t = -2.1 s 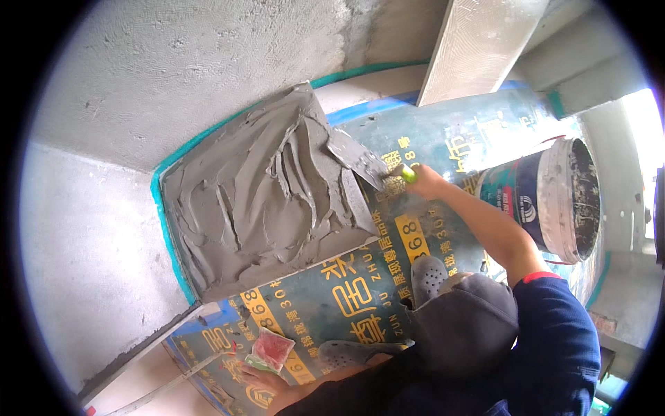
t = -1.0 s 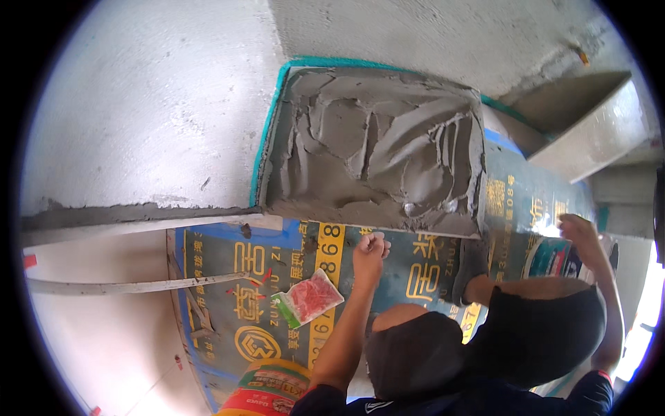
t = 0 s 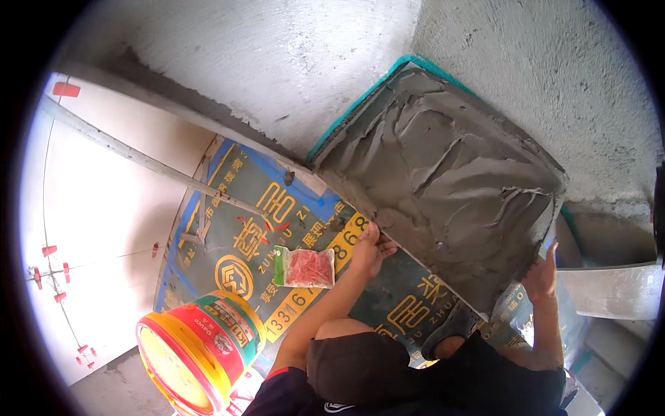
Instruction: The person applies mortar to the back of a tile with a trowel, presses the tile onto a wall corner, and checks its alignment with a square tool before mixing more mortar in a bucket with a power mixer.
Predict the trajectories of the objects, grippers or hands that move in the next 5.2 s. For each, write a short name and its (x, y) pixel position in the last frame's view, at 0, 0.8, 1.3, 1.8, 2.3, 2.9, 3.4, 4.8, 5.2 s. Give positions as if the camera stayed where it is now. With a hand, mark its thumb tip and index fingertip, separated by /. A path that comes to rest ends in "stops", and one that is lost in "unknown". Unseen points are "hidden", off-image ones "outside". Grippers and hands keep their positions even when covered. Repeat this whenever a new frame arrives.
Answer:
white wall tile with mortar-coated back: (447, 182) (446, 106) (326, 28) (284, 28) (265, 14) (279, 42) (297, 10) (242, 42) (242, 42)
metal L-shaped square: (205, 218) (205, 218) (205, 218) (205, 218) (205, 218) (205, 218) hidden (203, 209) (220, 242)
left hand: (375, 222)/(387, 226) (325, 174)/(341, 175) (296, 184)/(303, 182) (275, 129)/(240, 140) (271, 129)/(239, 143) (267, 135)/(230, 147) (260, 152)/(234, 131) (213, 237)/(198, 229) (249, 261)/(242, 262)

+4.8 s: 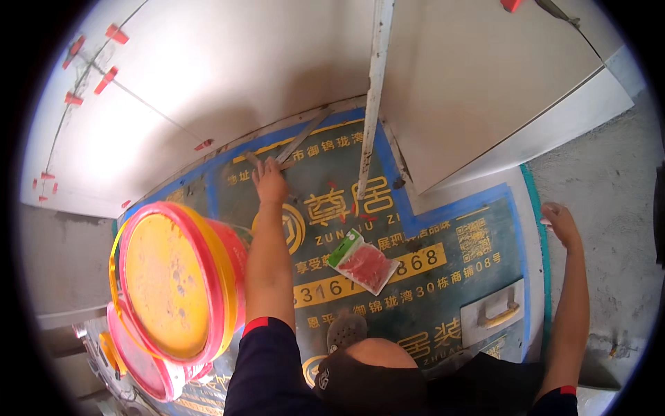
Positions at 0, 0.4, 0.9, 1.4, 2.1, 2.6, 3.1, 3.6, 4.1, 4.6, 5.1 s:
metal L-shaped square: (294, 146) (296, 187) (418, 269) (465, 190) (458, 177) stops
left hand: (279, 176)/(270, 158) (305, 223)/(295, 218) (377, 296)/(382, 275) (418, 183)/(409, 176) (430, 165)/(423, 166) (428, 166)/(423, 167) (430, 167)/(422, 165) (433, 167)/(426, 166) (432, 167)/(425, 167) (429, 167)/(424, 164) (422, 176)/(417, 168)
right hand: (544, 209)/(544, 207) (509, 237)/(515, 227) (391, 295)/(390, 280) (468, 190)/(454, 191) (472, 175)/(458, 175) (470, 177)/(459, 178) (473, 177)/(462, 178) (475, 181)/(465, 181) (475, 181)/(466, 181) (468, 182)/(457, 183) (460, 185)/(448, 188)

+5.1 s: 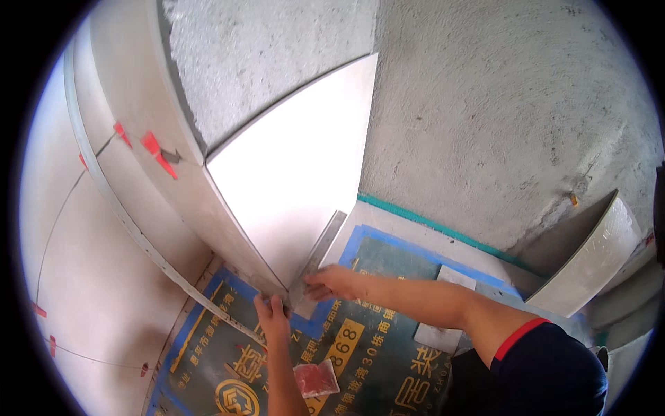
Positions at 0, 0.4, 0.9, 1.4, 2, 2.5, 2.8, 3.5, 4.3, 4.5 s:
white wall tile with mortar-coated back: (296, 172) (296, 172) (296, 172) (293, 189) (417, 246) (404, 283) (404, 278) (421, 277) stops
metal L-shaped square: (314, 260) (304, 377) (304, 373) (289, 381) (283, 381) (283, 381) (283, 381) (283, 381) hidden hidden
left hand: (272, 299)/(267, 295) (264, 391)/(254, 383) (259, 385)/(251, 382) (280, 335)/(286, 335) (318, 311)/(327, 308) (339, 332)/(345, 330) (341, 333)/(347, 331) (332, 390)/(330, 388) (479, 399)/(473, 394) (539, 374)/(530, 366)
right hand: (303, 279)/(302, 286) (344, 365)/(352, 369) (346, 151)/(346, 112) (272, 130)/(295, 91) (509, 176)/(475, 178) (498, 270)/(473, 278) (490, 275)/(468, 285) (491, 357)/(483, 366) unknown

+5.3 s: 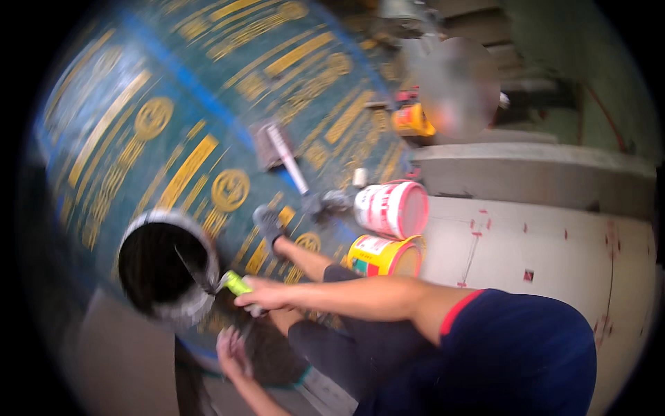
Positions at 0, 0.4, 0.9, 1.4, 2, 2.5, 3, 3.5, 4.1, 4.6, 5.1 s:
trowel with lime-green handle: (216, 281) (289, 371) (259, 336) (256, 340) hidden hidden hidden hidden hidden hidden hidden
mortar-stained bucket with red handle: (168, 267) (168, 267) (168, 267) (161, 271) (249, 212) (392, 36) outside outside (519, 36) (466, 57) (451, 62)
left hand: (224, 341)/(224, 330) (280, 364)/(285, 359) (260, 325)/(265, 319) (161, 318)/(165, 304) (189, 174)/(200, 179) (356, 2)/(356, 12) outside outside (528, 24)/(525, 25) (464, 55)/(464, 54) (452, 63)/(449, 61)
right hand: (240, 300)/(245, 296) (310, 363)/(293, 355) (342, 230)/(346, 222) (375, 254)/(377, 259) (392, 249)/(386, 252) (412, 244)/(409, 254) (457, 124)/(451, 127) (420, 148)/(420, 150) (487, 125)/(485, 127) (486, 93)/(481, 92) (502, 98)/(498, 98)

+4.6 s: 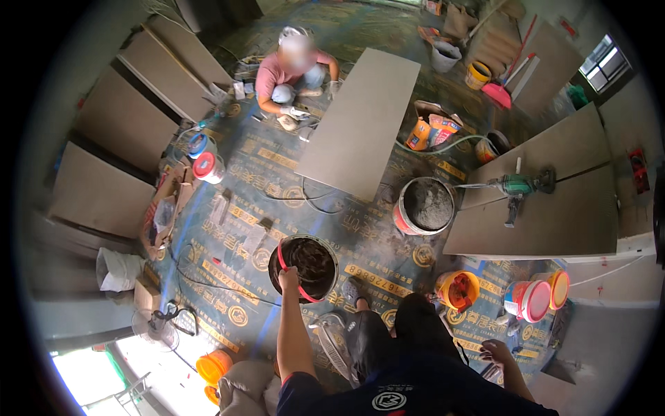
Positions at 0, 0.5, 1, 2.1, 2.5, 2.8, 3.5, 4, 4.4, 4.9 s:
mortar-stained bucket with red handle: (303, 268) (303, 252) (318, 235) stops
green power mixer: (516, 185) (516, 185) (516, 185) (516, 185) (516, 185) (517, 188) (504, 169) (525, 119) (536, 100) (538, 89)
left hand: (294, 267)/(293, 270) (305, 253)/(302, 256) (347, 276)/(347, 277) (321, 242)/(320, 243) (301, 264)/(302, 268) (298, 261)/(297, 264) (325, 254)/(322, 257) (321, 267)/(320, 269) (323, 208)/(324, 210) (468, 226)/(475, 214)
right hand: (485, 343)/(483, 344) (497, 333)/(495, 334) (517, 226)/(518, 227) (542, 197)/(549, 196) (537, 204)/(543, 198) (543, 193)/(550, 190) (516, 166)/(519, 171) (542, 129)/(541, 126) (586, 138)/(590, 141) (617, 158)/(603, 145)

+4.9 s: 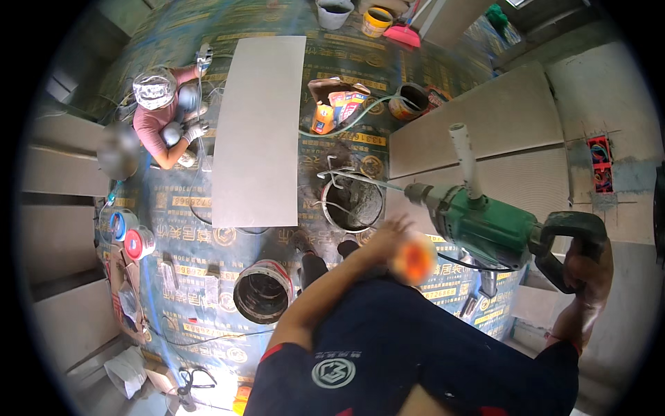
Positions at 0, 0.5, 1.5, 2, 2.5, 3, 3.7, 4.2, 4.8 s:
green power mixer: (486, 227) (442, 240) (436, 241) (393, 278) (345, 273) (329, 270) (353, 271) (327, 273) (310, 261)
left hand: (399, 250)/(405, 233) (357, 279)/(366, 276) (409, 188)/(415, 183) (365, 236)/(368, 233) (331, 228)/(325, 225) (314, 224)/(310, 223) (337, 250)/(331, 244) (316, 240)/(313, 238) (305, 232)/(301, 228)
right hand: (579, 265)/(567, 222) (519, 278)/(513, 249) (480, 280)/(492, 268) (422, 339)/(431, 317) (384, 314)/(392, 296) (372, 299)/(379, 286) (377, 295)/(384, 285) (358, 293)/(365, 282) (329, 284)/(338, 276)

